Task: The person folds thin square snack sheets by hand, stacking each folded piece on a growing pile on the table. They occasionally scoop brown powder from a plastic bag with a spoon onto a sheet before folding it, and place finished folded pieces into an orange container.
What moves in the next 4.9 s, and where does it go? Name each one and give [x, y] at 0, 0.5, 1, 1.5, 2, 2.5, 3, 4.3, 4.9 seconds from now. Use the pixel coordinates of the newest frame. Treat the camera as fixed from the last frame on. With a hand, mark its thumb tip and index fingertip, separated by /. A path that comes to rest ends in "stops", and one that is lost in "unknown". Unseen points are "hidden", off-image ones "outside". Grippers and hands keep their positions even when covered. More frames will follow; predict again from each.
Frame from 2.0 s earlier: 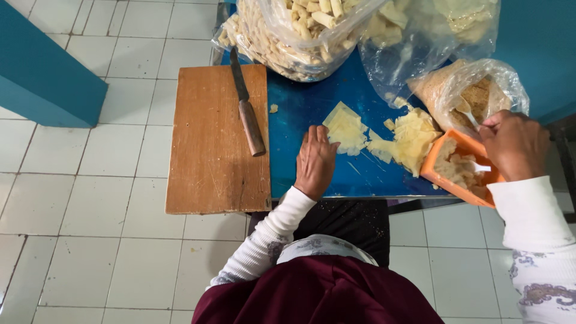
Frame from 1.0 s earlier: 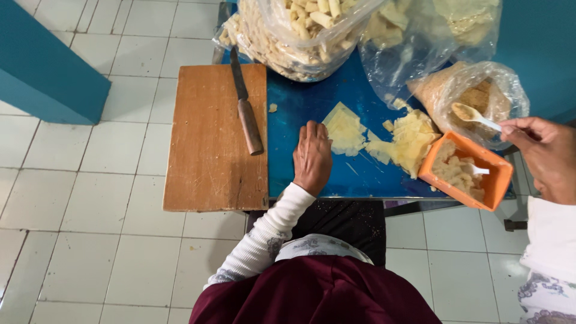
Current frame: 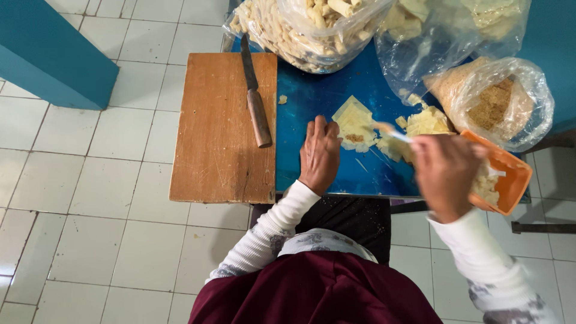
white plastic spoon: [394, 133] [436, 127] [482, 121] stops
left hand: [335, 140]/[333, 133] [332, 138]/[335, 135] [336, 132]/[343, 124] [352, 137]/[351, 123] [355, 155]/[354, 128] [346, 136]/[354, 132] [346, 132]/[350, 131] [347, 137]/[350, 136] [344, 135]/[347, 133]
right hand: [415, 142]/[417, 144] [483, 126]/[477, 121] [371, 139]/[372, 132] [378, 145]/[369, 128] [367, 147]/[362, 128] [364, 131]/[366, 125] [359, 143]/[359, 132] [357, 142]/[357, 138] [356, 138]/[358, 132]

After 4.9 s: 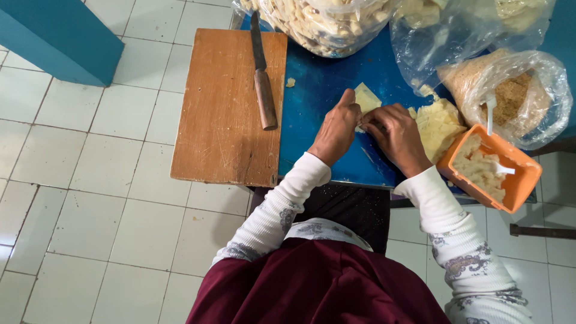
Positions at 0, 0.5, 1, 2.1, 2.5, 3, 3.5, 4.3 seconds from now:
white plastic spoon: [490, 114] [490, 114] [490, 114] [490, 114] [490, 114] [517, 117] [515, 119] [526, 122]
thin yellow snack sheet: hidden hidden hidden [369, 111] [384, 115] [355, 150] [350, 149] [347, 148]
left hand: [350, 119]/[353, 117] [348, 120]/[352, 118] [348, 141]/[352, 126] [353, 110]/[344, 101] [377, 105]/[374, 101] [336, 144]/[334, 144] [334, 157]/[331, 139] [332, 161]/[329, 139]
right hand: [362, 122]/[364, 116] [363, 122]/[363, 118] [377, 111]/[355, 92] outside [491, 128]/[512, 121] [546, 139]/[542, 133] [545, 135]/[545, 129] [555, 138]/[548, 133]

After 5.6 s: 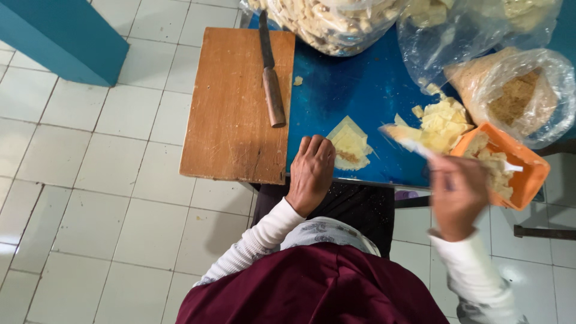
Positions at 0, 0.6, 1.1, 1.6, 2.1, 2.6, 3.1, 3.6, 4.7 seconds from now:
white plastic spoon: [407, 142] [494, 111] stops
thin yellow snack sheet: [348, 145] [350, 143] [350, 142] [351, 137] [354, 134] [354, 133] [352, 134] [351, 136] hidden
left hand: [333, 150]/[330, 152] [334, 151]/[331, 147] [339, 150]/[336, 139] [346, 170]/[346, 148] [344, 145]/[345, 143] [343, 146]/[343, 144] [343, 144]/[342, 143] [337, 146]/[340, 139] [348, 173]/[352, 150]
right hand: [438, 165]/[441, 165] [395, 161]/[394, 148] [366, 159]/[365, 151] [362, 153]/[361, 148] [357, 151]/[357, 144] [355, 151]/[355, 146] [350, 149]/[353, 142] [360, 156]/[352, 140] outside

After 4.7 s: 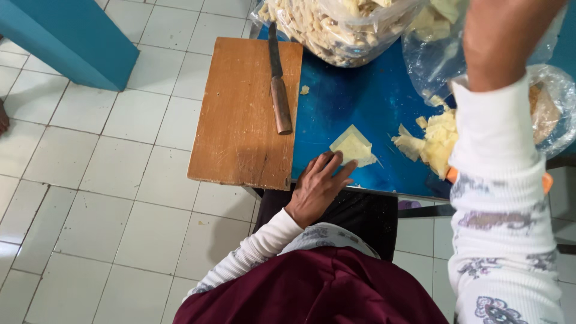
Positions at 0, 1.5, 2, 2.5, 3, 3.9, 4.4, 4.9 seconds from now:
white plastic spoon: [494, 125] [494, 125] [494, 125] [494, 125] [494, 125] [533, 130] [520, 136] [433, 138]
thin yellow snack sheet: [354, 148] [354, 146] [352, 145] [350, 146] [340, 150] [359, 153] stops
left hand: [352, 182]/[355, 160] [345, 163]/[341, 147] [343, 161]/[339, 160] [337, 176]/[333, 171] [388, 131]/[391, 128] [343, 160]/[335, 154] [344, 159]/[337, 159] [340, 156]/[337, 153]
right hand: outside [372, 162]/[372, 154] [352, 157]/[348, 147] [350, 157]/[351, 145] [468, 143]/[462, 134] [558, 156]/[558, 158] [549, 149]/[546, 143] [470, 155]/[462, 148]

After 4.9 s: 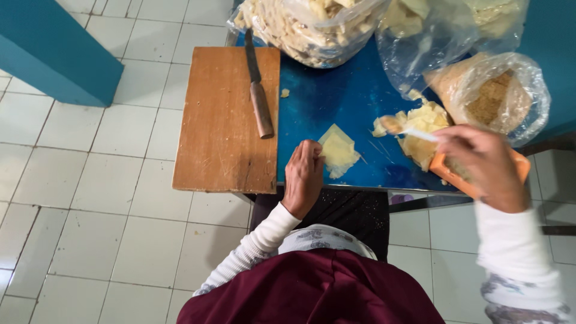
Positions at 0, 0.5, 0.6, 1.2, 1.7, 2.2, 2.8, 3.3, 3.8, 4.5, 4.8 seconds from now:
white plastic spoon: [409, 131] [346, 150] [344, 152] [472, 114] [485, 126] stops
left hand: [320, 156]/[317, 152] [320, 155]/[316, 146] [321, 155]/[316, 145] [323, 155]/[322, 145] [328, 162]/[325, 145] [326, 164]/[325, 143] [319, 164]/[328, 148] [328, 155]/[327, 152] [328, 151]/[327, 150] stops
right hand: [446, 145]/[438, 138] [373, 154]/[372, 152] [371, 157]/[370, 155] [494, 142]/[492, 141] [398, 152]/[391, 143] [357, 157]/[359, 154] [346, 162]/[344, 154] [342, 148]/[344, 145] [338, 162]/[337, 152] [340, 149]/[344, 146] [339, 154]/[341, 148]

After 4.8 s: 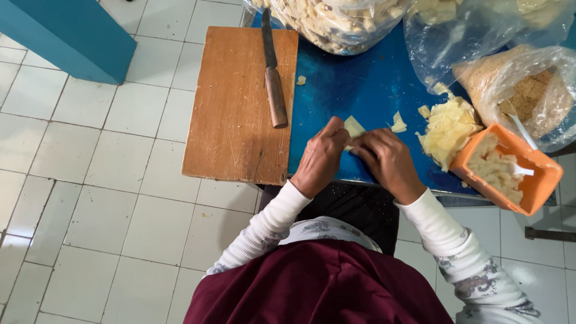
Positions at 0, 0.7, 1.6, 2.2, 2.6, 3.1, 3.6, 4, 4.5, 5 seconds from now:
white plastic spoon: [521, 128] [521, 128] [521, 128] [521, 128] [521, 128] [521, 128] [517, 121] [527, 118] [524, 122] [423, 133]
thin yellow snack sheet: [353, 134] [353, 134] [349, 124] [371, 110] hidden hidden hidden hidden hidden hidden
thin yellow snack sheet: hidden hidden [351, 137] [351, 137] [351, 137] [351, 137] [356, 138] [370, 147] [351, 152] [348, 155]
left hand: [342, 144]/[346, 142] [348, 143]/[349, 139] [341, 160]/[343, 143] [340, 163]/[345, 145] [344, 166]/[350, 151] [339, 142]/[333, 134] [347, 136]/[343, 129] [366, 144]/[360, 134] [337, 155]/[334, 145] [332, 158]/[329, 144]
right hand: [354, 148]/[356, 141] [356, 144]/[358, 139] [363, 123]/[347, 97] [377, 108]/[377, 80] outside [549, 117]/[552, 120] [525, 133]/[530, 130] [551, 130]/[550, 135] [542, 129]/[533, 126] [455, 146]/[446, 137]

